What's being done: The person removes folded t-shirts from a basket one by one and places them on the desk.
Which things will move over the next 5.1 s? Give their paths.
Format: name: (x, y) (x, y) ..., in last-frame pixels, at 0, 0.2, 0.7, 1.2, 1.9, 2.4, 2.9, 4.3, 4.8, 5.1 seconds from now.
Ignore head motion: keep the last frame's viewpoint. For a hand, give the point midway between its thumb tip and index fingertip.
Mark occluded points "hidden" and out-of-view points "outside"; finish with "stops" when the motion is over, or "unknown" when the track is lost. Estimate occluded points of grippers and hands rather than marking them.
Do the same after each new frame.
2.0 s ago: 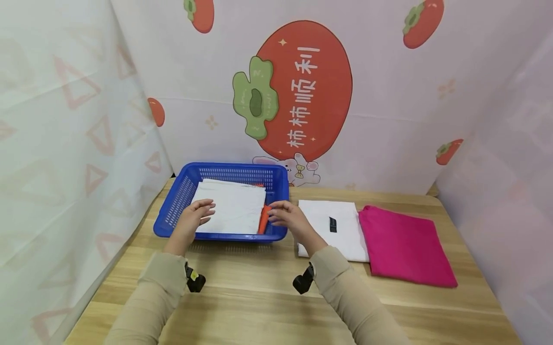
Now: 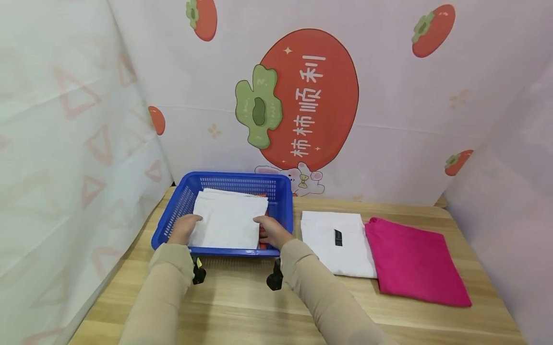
plain white folded t-shirt: (228, 219) (227, 220) (229, 220) (229, 220) (227, 219) (226, 216) (229, 211) (283, 248) (297, 268) (306, 279)
left hand: (195, 220) (195, 219) (209, 223) (207, 222) (204, 216) (201, 211) (202, 205) (250, 242) (263, 263) (272, 276)
right hand: (254, 221) (253, 221) (248, 227) (248, 227) (251, 224) (251, 220) (259, 212) (320, 251) (334, 273) (347, 288)

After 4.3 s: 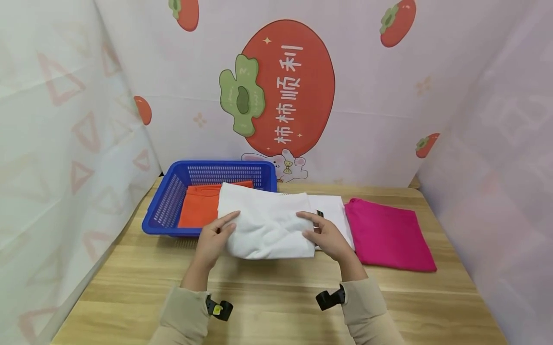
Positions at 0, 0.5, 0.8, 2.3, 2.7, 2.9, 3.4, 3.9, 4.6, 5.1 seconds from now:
plain white folded t-shirt: (266, 222) (278, 240) (287, 248) (319, 286) (317, 290) (317, 291) (315, 294) (314, 294) (308, 288) (308, 288)
left hand: (236, 219) (248, 237) (256, 248) (290, 281) (287, 286) (287, 292) (285, 298) (284, 298) (260, 276) (226, 240)
right hand: (300, 224) (313, 243) (324, 255) (353, 294) (351, 298) (352, 303) (352, 310) (352, 307) (360, 276) (292, 249)

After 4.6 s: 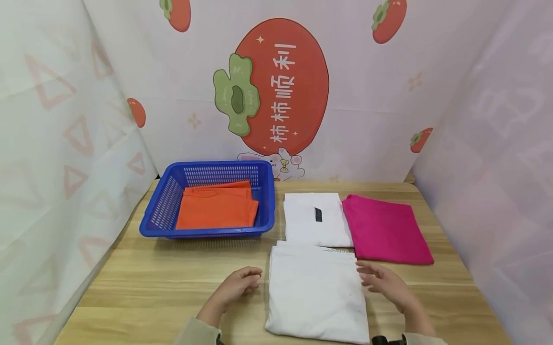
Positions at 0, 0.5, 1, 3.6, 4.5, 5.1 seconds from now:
orange folded t-shirt: (217, 207) (217, 207) (217, 207) (217, 207) (218, 196) (234, 200)
left hand: (261, 275) (226, 240) (191, 214) unknown
right hand: (359, 271) (292, 247) (263, 215) (237, 212) (244, 195) (266, 200)

